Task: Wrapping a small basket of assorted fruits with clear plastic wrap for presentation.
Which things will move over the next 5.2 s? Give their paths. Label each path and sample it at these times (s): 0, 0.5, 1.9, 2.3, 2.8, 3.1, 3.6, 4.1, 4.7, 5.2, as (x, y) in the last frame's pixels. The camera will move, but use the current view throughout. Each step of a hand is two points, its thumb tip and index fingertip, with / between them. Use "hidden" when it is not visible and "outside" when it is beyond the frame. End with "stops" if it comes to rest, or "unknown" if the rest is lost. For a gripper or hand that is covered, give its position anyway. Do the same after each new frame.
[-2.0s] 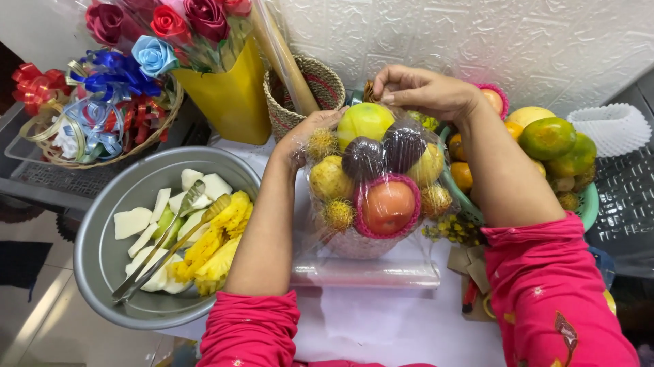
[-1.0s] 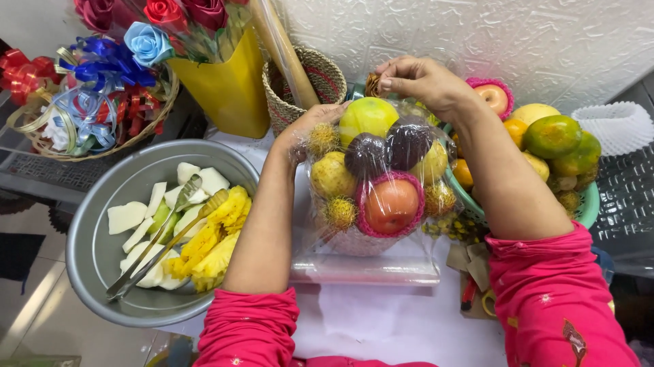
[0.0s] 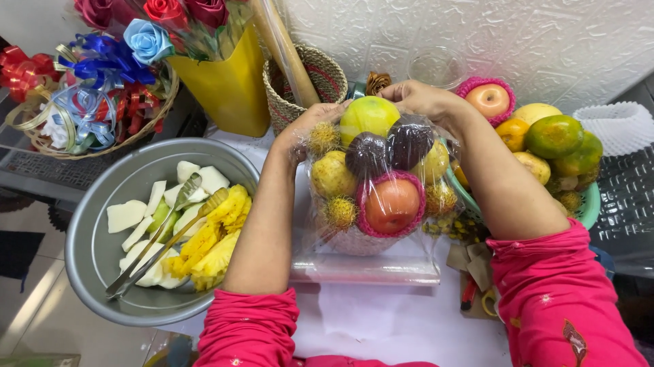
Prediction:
left hand: (352, 102)/(366, 119) (350, 101)/(357, 121) (347, 97)/(355, 118) (296, 78)/(316, 85) (296, 359)/(315, 295) (307, 348)/(321, 320) (340, 318)/(346, 307) (336, 317)/(343, 306) (346, 334)/(354, 316) (347, 317)/(357, 301)
right hand: (372, 118)/(366, 114) (376, 120)/(368, 109) (410, 150)/(403, 141) (455, 153)/(446, 145) (509, 262)/(494, 234) (482, 346)/(467, 320) (441, 331)/(439, 319) (457, 314)/(467, 301) (470, 311)/(477, 302) (486, 223)/(485, 214)

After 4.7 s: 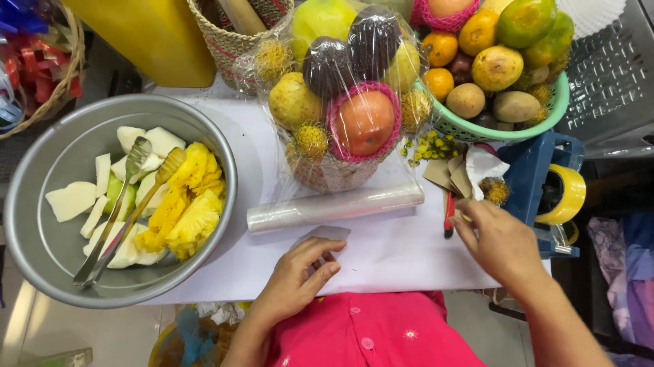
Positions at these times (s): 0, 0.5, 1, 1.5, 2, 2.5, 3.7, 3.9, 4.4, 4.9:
yellow spiky rambutan: hidden hidden hidden hidden (447, 46) (425, 44) (401, 16) (401, 16) (408, 8) outside
left hand: (337, 265)/(343, 247) (336, 250)/(343, 233) (326, 277)/(342, 243) (257, 170)/(282, 133) outside outside/(379, 34) outside outside outside outside
right hand: (454, 220)/(459, 211) (460, 129)/(459, 120) (411, 129)/(405, 128) (421, 124)/(410, 103) (460, 56)/(437, 27) (420, 64)/(403, 35) (388, 22)/outside (385, 24)/outside (393, 14)/outside (402, 3)/outside

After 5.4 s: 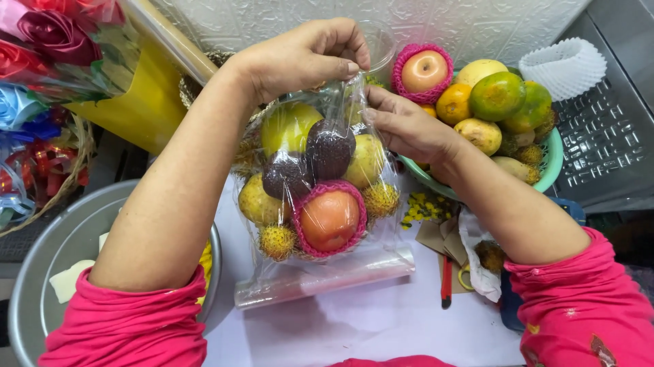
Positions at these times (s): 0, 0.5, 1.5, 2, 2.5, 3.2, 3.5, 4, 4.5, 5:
left hand: (357, 73)/(365, 66) (353, 72)/(362, 67) (299, 91)/(284, 105) (292, 80)/(298, 105) (288, 81)/(305, 102) (283, 83)/(309, 97) (283, 84)/(312, 100) (274, 84)/(303, 77) (224, 95)/(255, 76) (234, 149)/(249, 111)
right hand: (365, 114)/(341, 92) (350, 127)/(328, 112) (343, 131)/(337, 122) (350, 124)/(336, 118) (350, 128)/(333, 117) (416, 209)/(375, 136) (401, 202)/(369, 134) (401, 199)/(370, 144) (410, 190)/(383, 148) (388, 84)/(367, 120)

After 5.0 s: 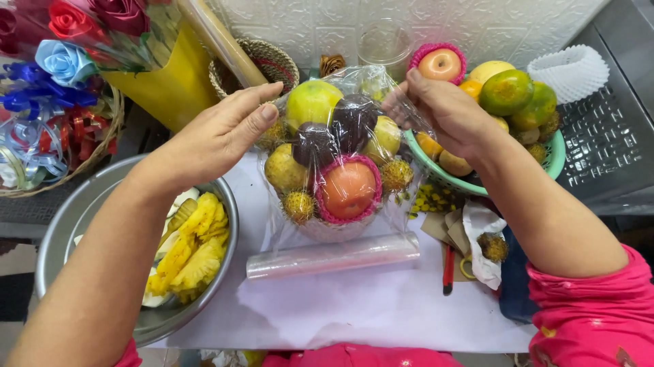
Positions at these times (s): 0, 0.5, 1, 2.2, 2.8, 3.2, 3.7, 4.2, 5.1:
red-handled utility knife: (448, 269) (448, 269) (448, 269) (448, 269) (448, 269) (448, 269) (451, 253) (454, 263) (450, 294)
left hand: (272, 111)/(283, 85) (252, 117)/(257, 113) (251, 117)/(248, 127) (247, 120)/(238, 134) (222, 187)/(220, 151) (313, 313)/(325, 298) (329, 316)/(334, 300) (312, 297)/(311, 280) (346, 295)/(342, 274)
right hand: (409, 71)/(386, 105) (409, 71)/(417, 77) (391, 65)/(399, 75) (411, 61)/(417, 68) (493, 82)/(492, 84) (462, 272)/(459, 261) (446, 279)/(457, 271) (463, 282)/(465, 263) (480, 318)/(464, 307)

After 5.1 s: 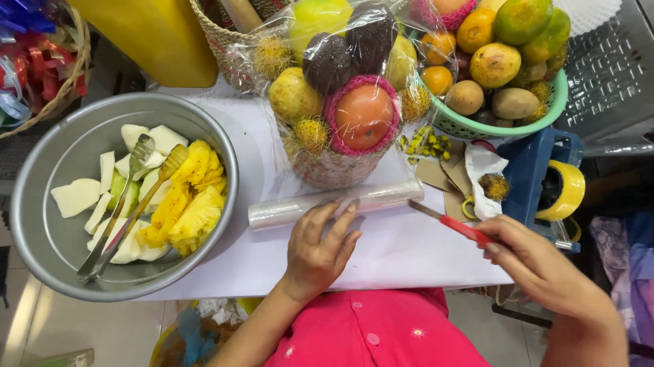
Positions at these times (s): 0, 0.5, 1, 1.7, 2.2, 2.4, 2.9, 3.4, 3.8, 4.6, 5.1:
red-handled utility knife: (457, 226) (396, 181) (391, 172) (417, 163) (449, 144) (474, 134) (396, 192) (328, 188) (299, 179) (297, 172) (325, 178)
left hand: (357, 230)/(353, 209) (354, 221)/(348, 199) (358, 222)/(350, 201) (354, 208)/(337, 177) (350, 205)/(334, 176) (348, 207)/(333, 176) (293, 183)/(268, 153) (278, 173)/(279, 167) (268, 171)/(269, 174) (264, 166)/(270, 171) (260, 166)/(266, 168)
right hand: (488, 246)/(470, 238) (427, 195)/(424, 184) (423, 184)/(418, 167) (449, 172)/(439, 155) (480, 155)/(469, 139) (505, 146)/(499, 131) (430, 204)/(421, 191) (362, 202)/(358, 192) (335, 191)/(338, 189) (345, 186)/(346, 193) (368, 191)/(374, 200)

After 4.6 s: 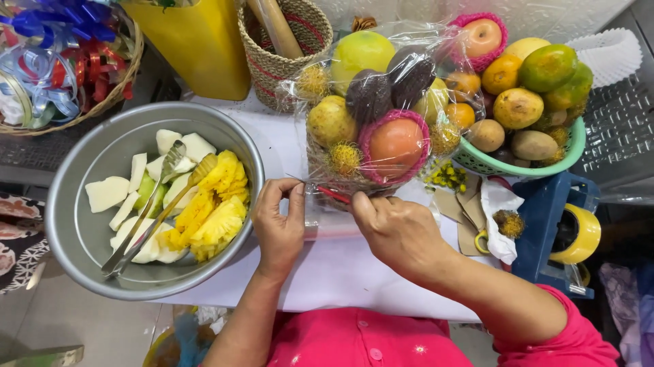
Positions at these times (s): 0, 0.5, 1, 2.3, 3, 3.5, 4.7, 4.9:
red-handled utility knife: (329, 194) (356, 202) (322, 191) (364, 206) (342, 201) (376, 206) (355, 196) (362, 197)
left hand: (297, 184)/(301, 189) (291, 183)/(296, 185) (295, 183)/(297, 186) (306, 190)/(310, 163) (312, 195)/(318, 172) (301, 191)/(304, 162) (310, 197)/(299, 163) (307, 194)/(296, 162)
right hand: (370, 211)/(371, 218) (393, 218)/(398, 227) (364, 210)/(360, 218) (397, 217)/(402, 224) (383, 219)/(375, 212) (418, 218)/(411, 219) (397, 207)/(381, 193) (403, 207)/(387, 196)

